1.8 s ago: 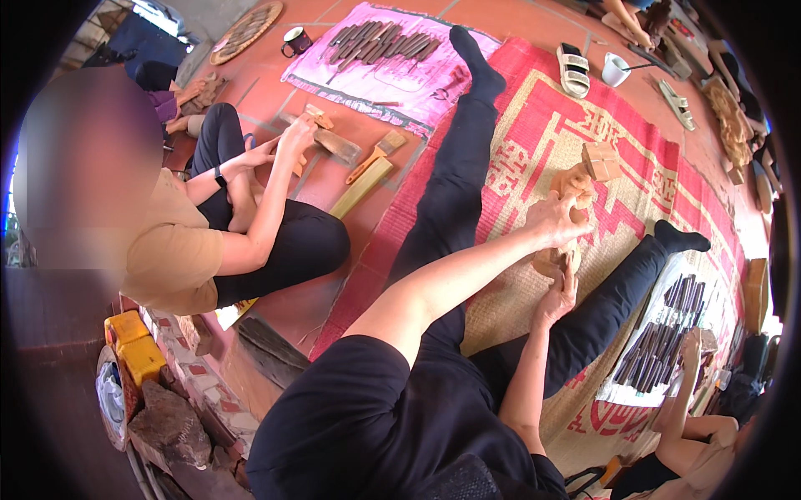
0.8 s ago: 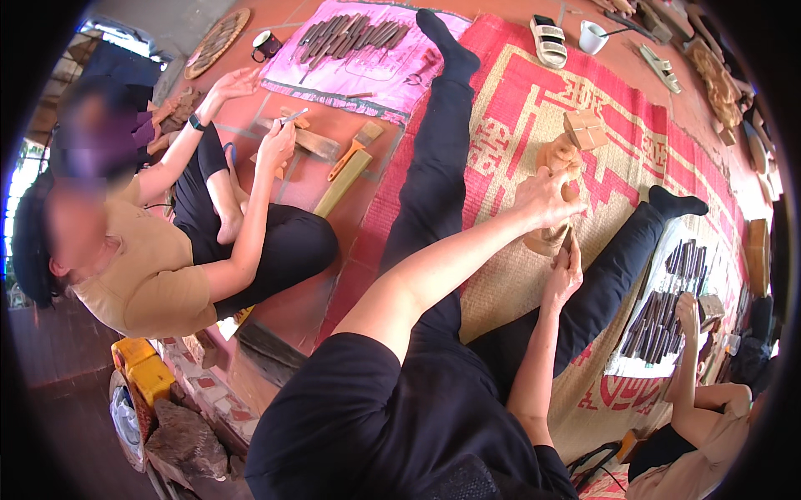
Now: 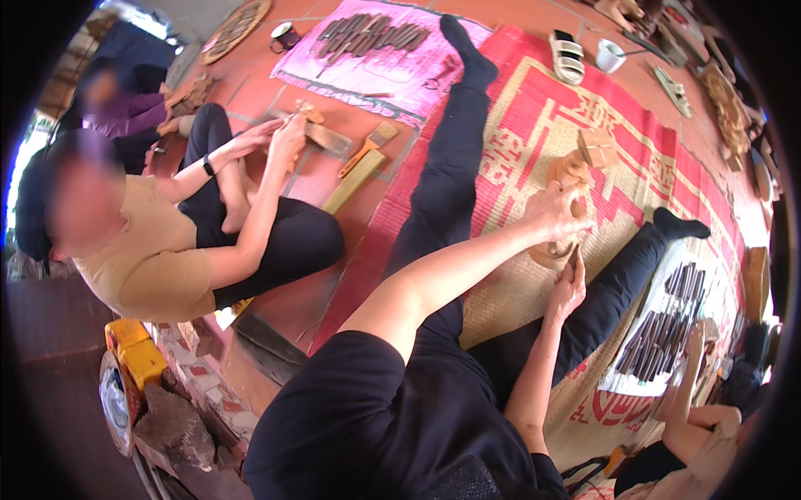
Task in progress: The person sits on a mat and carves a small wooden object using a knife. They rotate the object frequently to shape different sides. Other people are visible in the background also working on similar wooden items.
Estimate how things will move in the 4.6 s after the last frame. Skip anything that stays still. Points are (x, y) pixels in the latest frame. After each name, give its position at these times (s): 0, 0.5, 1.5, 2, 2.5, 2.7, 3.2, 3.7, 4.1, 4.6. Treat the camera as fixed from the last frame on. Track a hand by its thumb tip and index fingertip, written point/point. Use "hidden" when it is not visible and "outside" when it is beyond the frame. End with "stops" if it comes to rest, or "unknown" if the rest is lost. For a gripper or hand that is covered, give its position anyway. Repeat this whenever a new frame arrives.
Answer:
wooden carving with square block and round base: (553, 237) (551, 232) (551, 230) (544, 220) (530, 152) (540, 138) (555, 143) stops
wooden carving with square block and round base: (582, 162) (582, 162) (582, 162) (582, 162) (574, 159) (572, 157) (578, 239) (578, 245) (580, 249) (548, 250)
small folded piece of brown sandpaper: (574, 256) (561, 243) (557, 230) (610, 223) stops
left hand: (590, 226)/(574, 190) (586, 228)/(569, 200) (579, 218)/(565, 195) (568, 220)/(561, 191) (558, 156)/(553, 123) (566, 142)/(561, 110) (577, 146)/(586, 112) (519, 277)/(528, 256) (561, 261)/(558, 224) (537, 222)/(541, 216)
right hand: (567, 265)/(576, 249) (559, 253)/(572, 235) (556, 251)/(567, 233) (605, 223)/(613, 220) (568, 156)/(603, 128) (565, 154)/(596, 124) (565, 245)/(603, 213) (607, 232)/(618, 222) (600, 238)/(599, 227) (543, 252)/(561, 229)

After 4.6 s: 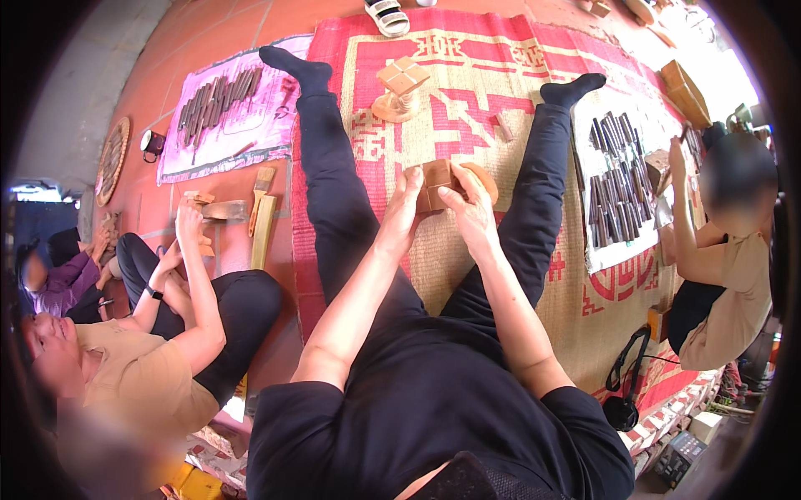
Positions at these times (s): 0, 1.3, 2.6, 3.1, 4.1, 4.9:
wooden carving with square block and round base: (451, 186) (423, 186) (441, 177) (439, 174) (428, 178) (429, 179)
left hand: (419, 170)/(426, 162) (406, 184)/(402, 138) (434, 195)/(422, 132) (430, 178)/(410, 131) (396, 152)/(382, 134) (407, 158)/(387, 137)
right hand: (442, 191)/(449, 161) (448, 190)/(440, 186) (465, 190)/(456, 180) (462, 190)/(455, 180) (455, 196)/(450, 182) (456, 197)/(451, 184)

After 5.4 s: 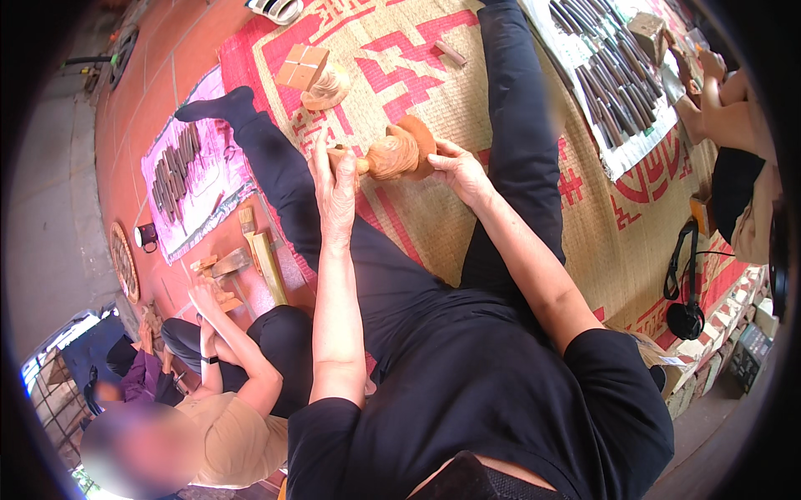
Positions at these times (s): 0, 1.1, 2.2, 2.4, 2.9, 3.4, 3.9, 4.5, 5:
wooden carving with square block and round base: (386, 155) (387, 154) (388, 152) (387, 150) (397, 144) (389, 138) (376, 128) (352, 129) (359, 128)
small folded piece of brown sandpaper: (451, 52) (451, 52) (445, 57) (435, 70) (428, 107) (428, 131) (429, 142) (354, 119) (365, 117)
left hand: (348, 152)/(324, 134) (355, 150)/(326, 130) (359, 149)/(330, 128) (354, 150)/(327, 127) (388, 135)/(348, 102) (403, 125)/(376, 93) (366, 106)/(341, 87) (336, 105)/(324, 100) (337, 102)/(324, 97)
right hand: (430, 154)/(422, 139) (430, 152)/(424, 137) (442, 63)/(449, 57) (436, 69)/(445, 68) (441, 106)/(441, 101) (428, 145)/(437, 138) (430, 154)/(427, 144) (357, 136)/(351, 112) (383, 133)/(369, 117)

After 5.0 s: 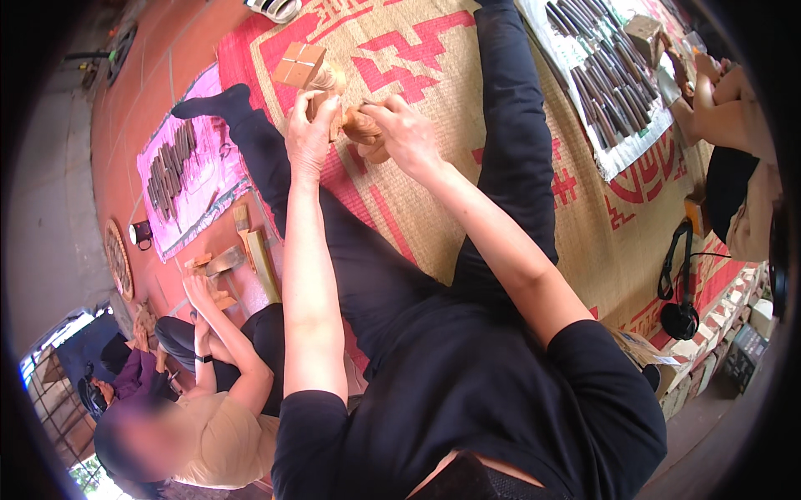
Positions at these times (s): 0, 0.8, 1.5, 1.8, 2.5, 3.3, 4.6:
small folded piece of brown sandpaper: (362, 115) (369, 138) (367, 143) (366, 131) (366, 102) (362, 131) (364, 127)
left hand: (334, 100)/(321, 95) (360, 98)/(335, 91) (352, 98)/(327, 94) (333, 96)/(320, 98) (343, 94)/(321, 94) stops
right hand: (379, 132)/(365, 115) (383, 143)/(372, 129) (377, 158)/(363, 147) (378, 141)/(370, 124) (375, 120)/(366, 107) (380, 140)/(368, 128) (365, 119)/(372, 111)

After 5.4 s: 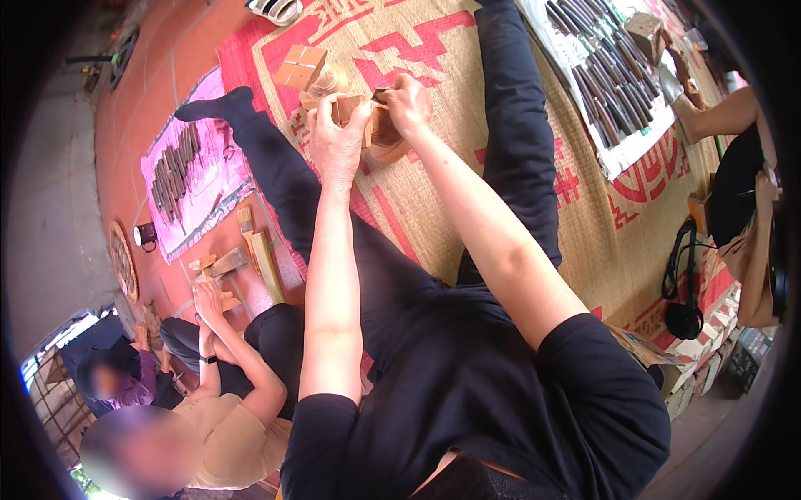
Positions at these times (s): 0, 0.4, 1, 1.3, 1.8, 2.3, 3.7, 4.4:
wooden carving with square block and round base: (374, 125) (353, 123) (352, 123) (369, 124) (371, 124) (373, 125) (378, 125) (384, 127)
small folded piece of brown sandpaper: (380, 95) (358, 114) (358, 115) (388, 102) (378, 92) (383, 101) (381, 95) (392, 108)
left hand: (363, 102)/(338, 96) (347, 101)/(325, 99) (345, 101)/(325, 100) (361, 100)/(336, 94) (363, 103)/(339, 96) (365, 103)/(341, 95) (377, 106)/(350, 94) (382, 106)/(358, 90)
right hand: (380, 93)/(390, 94) (359, 108)/(366, 106) (359, 107)/(370, 106) (381, 102)/(389, 98) (375, 96)/(384, 95) (380, 102)/(390, 101) (376, 97)/(384, 96) (387, 106)/(395, 104)

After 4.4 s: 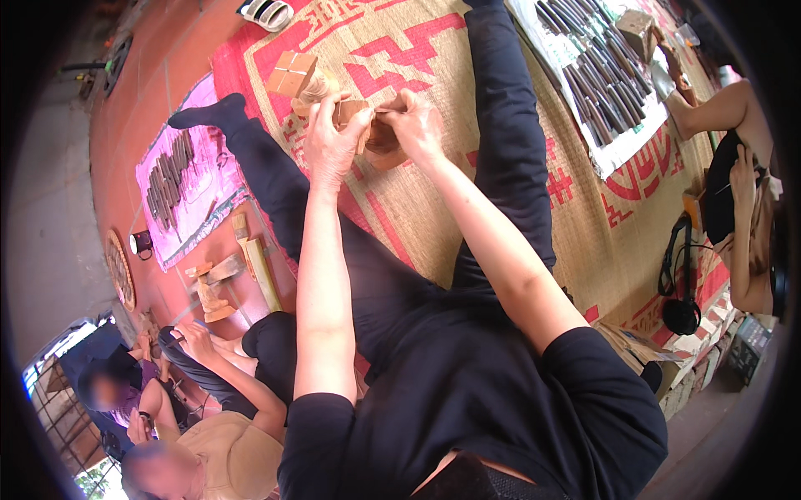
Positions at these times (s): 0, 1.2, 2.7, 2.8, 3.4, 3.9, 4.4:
wooden carving with square block and round base: (374, 132) (396, 134) (378, 124) (370, 123) (360, 125) stops
small folded piece of brown sandpaper: (383, 112) (408, 113) (388, 114) (375, 138) (375, 130) (366, 119) (361, 113)
left hand: (372, 112)/(349, 96) (414, 129)/(382, 96) (377, 100)/(344, 91) (365, 99)/(337, 93) (345, 102)/(325, 98) stops
right hand: (378, 111)/(385, 109) (400, 119)/(402, 117) (389, 117)/(398, 119) (380, 133)/(393, 137) (371, 133)/(384, 130) (366, 115)/(380, 115) (358, 112)/(370, 107)

